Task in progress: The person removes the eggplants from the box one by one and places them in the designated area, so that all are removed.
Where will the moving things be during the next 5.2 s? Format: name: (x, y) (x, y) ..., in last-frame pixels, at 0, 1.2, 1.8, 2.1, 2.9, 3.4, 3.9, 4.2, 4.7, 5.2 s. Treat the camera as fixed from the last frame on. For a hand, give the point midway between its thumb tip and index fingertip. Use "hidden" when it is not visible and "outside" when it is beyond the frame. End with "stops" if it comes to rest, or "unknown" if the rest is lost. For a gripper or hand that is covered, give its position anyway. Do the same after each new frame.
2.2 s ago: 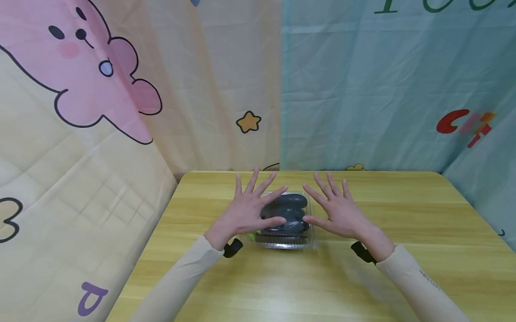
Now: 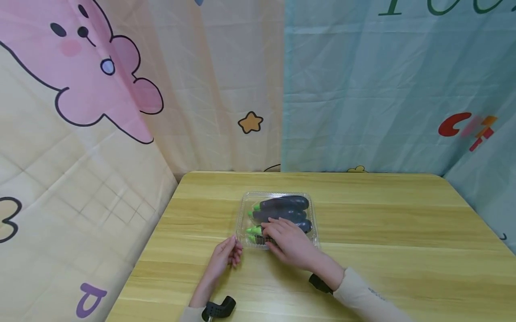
right hand: (263, 242) (250, 250) (248, 247) (249, 245) (251, 243) (250, 244) (247, 248) (247, 249) (245, 247) (245, 244)

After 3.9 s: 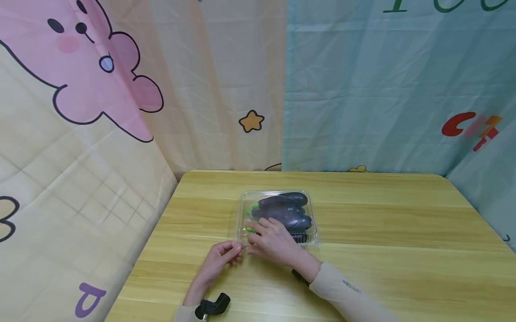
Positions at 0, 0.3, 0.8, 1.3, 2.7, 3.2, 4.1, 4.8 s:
left hand: (240, 250) (241, 249) (239, 250) (240, 249) (238, 247) (235, 245) (272, 247) (281, 247)
right hand: (248, 249) (248, 249) (246, 247) (246, 244) (267, 248) (295, 248) (303, 248) (308, 244)

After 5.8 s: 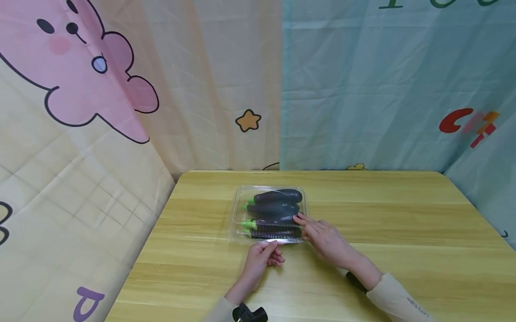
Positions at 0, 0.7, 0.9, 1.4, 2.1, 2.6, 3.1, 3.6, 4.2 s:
left hand: (278, 247) (278, 250) (279, 250) (258, 248) (233, 233) (236, 236) stops
right hand: (302, 239) (304, 239) (305, 239) (306, 234) (306, 186) (306, 184) (303, 190) (301, 192) (308, 186)

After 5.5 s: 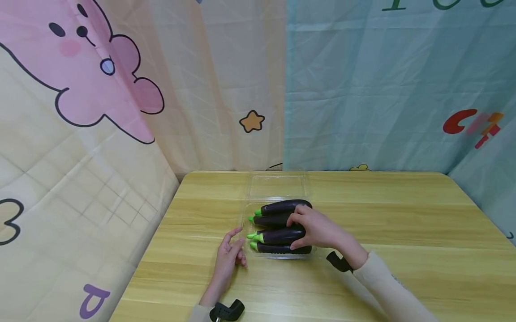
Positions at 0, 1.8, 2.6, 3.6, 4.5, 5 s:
purple eggplant with green stem: (282, 236) (283, 231) (286, 217) (324, 189) (326, 194) (326, 197)
right hand: (288, 240) (287, 235) (288, 223) (323, 189) (326, 191) (325, 194)

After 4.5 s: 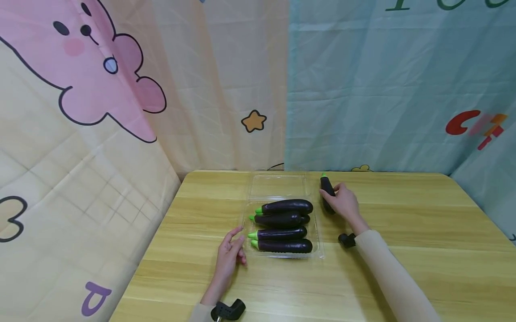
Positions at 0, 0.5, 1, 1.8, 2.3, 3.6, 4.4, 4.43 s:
right hand: (327, 192) (326, 194) (325, 194) (324, 192) (313, 181) (288, 203) stops

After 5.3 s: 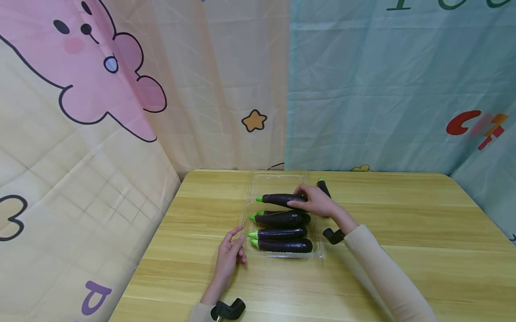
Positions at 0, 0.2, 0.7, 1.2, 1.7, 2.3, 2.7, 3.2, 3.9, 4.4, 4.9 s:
purple eggplant with green stem: (285, 199) (285, 199) (287, 195) (293, 187) (303, 181) (321, 176) (333, 179) (339, 189) (337, 195) stops
right hand: (290, 201) (289, 200) (290, 197) (298, 188) (306, 184) (324, 179) (335, 181) (342, 189) (341, 195) stops

